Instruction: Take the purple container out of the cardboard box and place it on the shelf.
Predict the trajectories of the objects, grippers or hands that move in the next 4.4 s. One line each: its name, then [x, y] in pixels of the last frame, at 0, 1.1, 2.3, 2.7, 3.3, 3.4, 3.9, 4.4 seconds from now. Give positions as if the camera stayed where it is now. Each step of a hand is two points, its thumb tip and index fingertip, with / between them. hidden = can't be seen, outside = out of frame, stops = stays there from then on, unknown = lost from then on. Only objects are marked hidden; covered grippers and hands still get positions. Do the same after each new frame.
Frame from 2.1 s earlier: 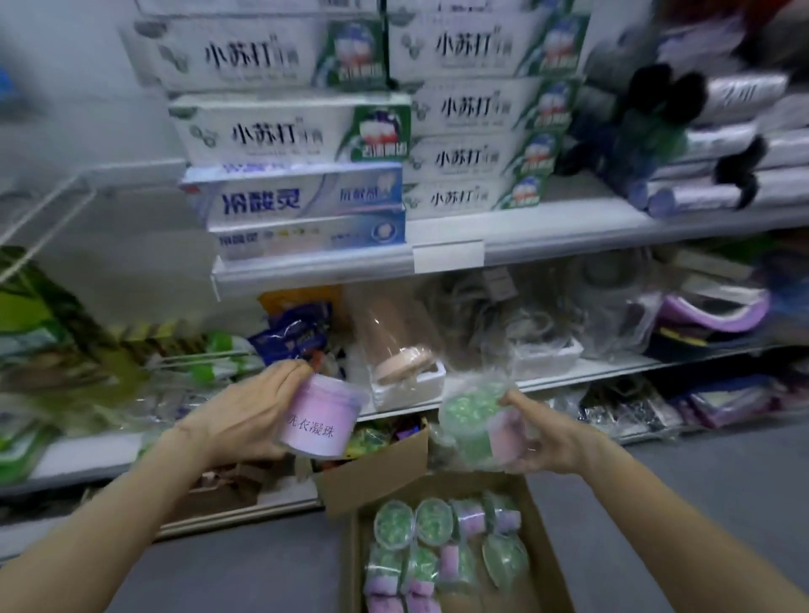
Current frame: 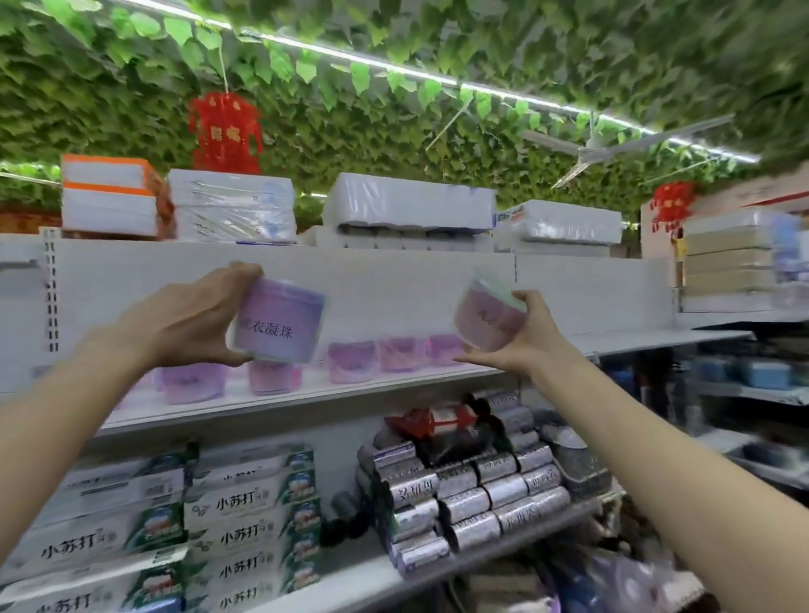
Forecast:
purple-labeled tub of green laundry pods: [278, 321] [398, 297] hidden [454, 304] [488, 301] [496, 302] [510, 307] [508, 339]
purple-labeled tub of green laundry pods: [489, 315] [538, 319] hidden [508, 338] [508, 338] [508, 338] [508, 338] hidden
left hand: [256, 364]/[257, 280] [383, 323]/[385, 273] unknown
right hand: [504, 294]/[486, 306] [549, 303]/[542, 318] unknown

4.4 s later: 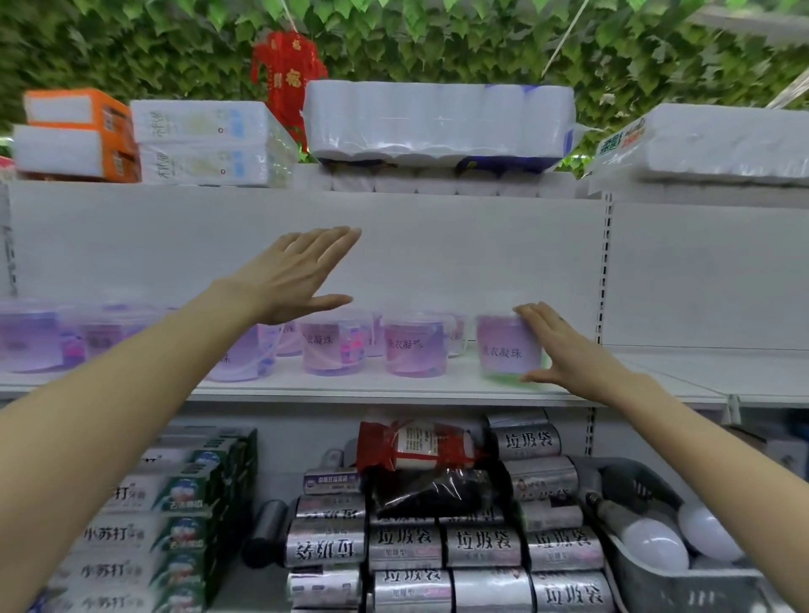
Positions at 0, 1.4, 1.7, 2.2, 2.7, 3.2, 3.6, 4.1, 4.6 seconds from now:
left hand: [350, 296]/[356, 226] outside/[9, 289] outside outside unknown
right hand: [516, 376]/[515, 306] [340, 369]/[370, 307] [287, 396]/[315, 328] [176, 539]/[203, 449] outside/[32, 475] outside outside outside/[30, 480] outside/[15, 580]

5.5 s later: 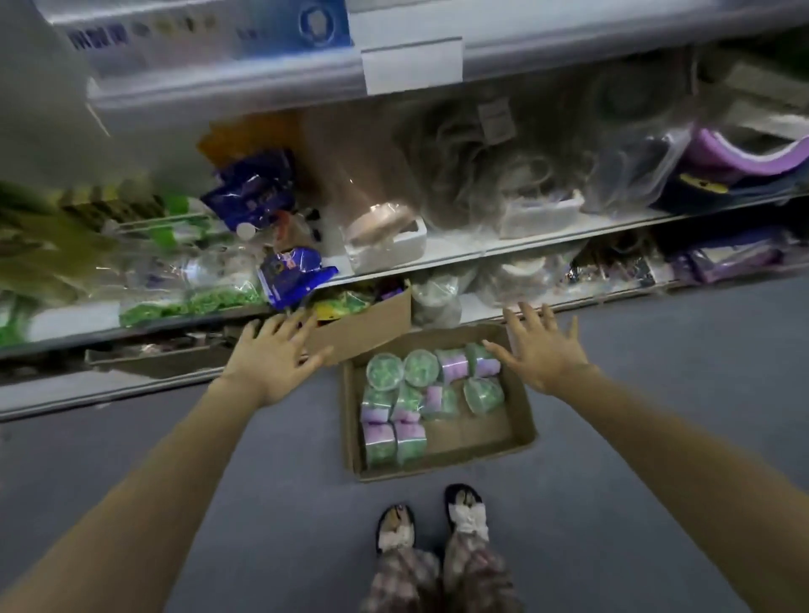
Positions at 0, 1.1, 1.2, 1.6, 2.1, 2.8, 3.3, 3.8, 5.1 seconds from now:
purple-labeled tub of green laundry pods: [441, 399] [441, 399] [441, 399] [441, 399] [448, 423] [410, 430] [386, 411] [381, 410] [417, 384]
purple-labeled tub of green laundry pods: [411, 441] [411, 441] [411, 441] [411, 441] [411, 441] [411, 441] [411, 441] [408, 441] [479, 374]
left hand: [334, 345]/[316, 305] [393, 430]/[386, 408] [395, 429]/[391, 411] [401, 439]/[394, 422] [397, 431]/[390, 421] [406, 408]/[399, 417] [396, 424]/[378, 384] [392, 422]/[370, 386] [424, 401]/[420, 341]
right hand: [488, 341]/[505, 304] [438, 428]/[445, 402] [443, 425]/[447, 397] [437, 417]/[439, 387] [440, 440]/[460, 411] [410, 454]/[413, 418] [447, 452]/[422, 422] [442, 445]/[403, 430] [482, 397]/[482, 342]

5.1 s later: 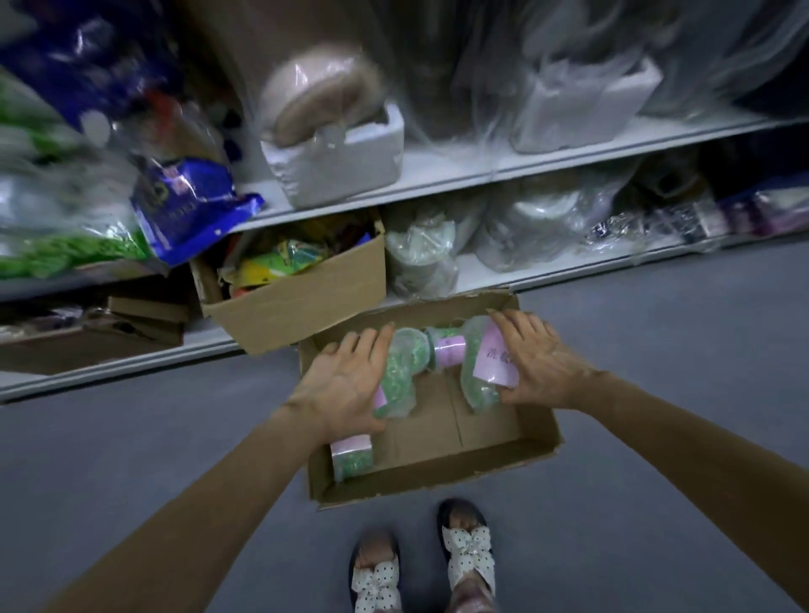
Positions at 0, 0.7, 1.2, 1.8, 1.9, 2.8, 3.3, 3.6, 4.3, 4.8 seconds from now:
purple-labeled tub of green laundry pods: [393, 379] outside hidden hidden hidden hidden hidden hidden hidden hidden
purple-labeled tub of green laundry pods: [489, 361] outside hidden hidden hidden hidden hidden hidden hidden hidden
right hand: [493, 397]/[493, 313] outside unknown

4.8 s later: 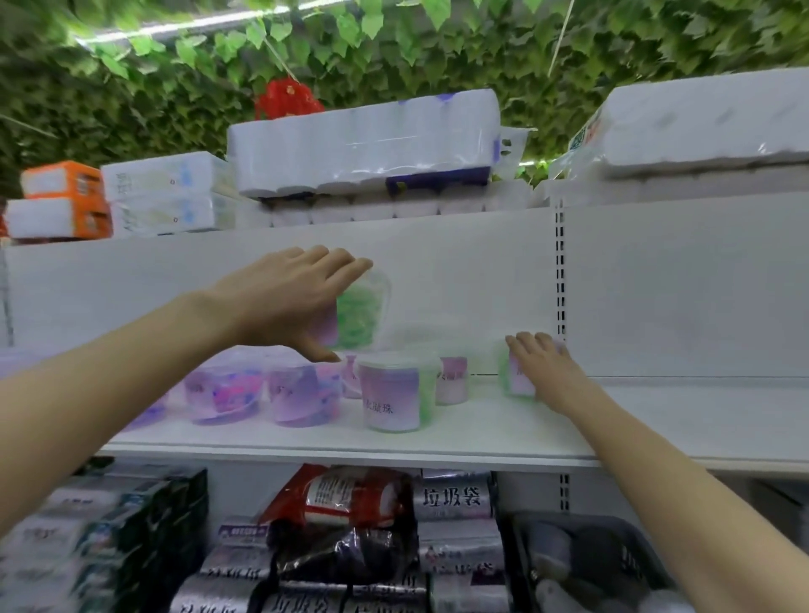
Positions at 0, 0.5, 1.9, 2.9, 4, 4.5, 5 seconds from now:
purple-labeled tub of green laundry pods: [354, 311] [416, 302] [511, 395] [511, 395] hidden hidden hidden
left hand: [337, 364]/[351, 264] [378, 355]/[405, 225] [210, 424]/[243, 348] outside/[53, 433] outside outside outside
right hand: [550, 380]/[511, 335] [458, 281]/[466, 279] [557, 414]/[562, 353] [332, 516]/[375, 437] outside outside outside

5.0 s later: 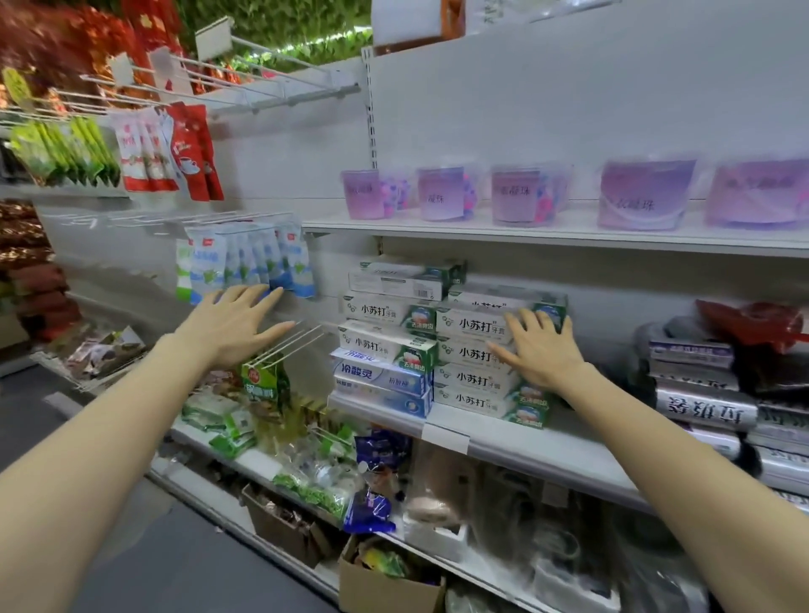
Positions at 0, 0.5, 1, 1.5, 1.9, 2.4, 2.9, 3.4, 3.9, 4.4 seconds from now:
left hand: [290, 322]/[282, 280] [293, 287]/[297, 254] [314, 382]/[327, 352] [344, 530]/[356, 501] outside outside outside outside outside outside
right hand: [488, 343]/[505, 309] [473, 340]/[506, 312] [445, 444]/[483, 420] [441, 610]/[477, 593] outside outside outside outside outside outside

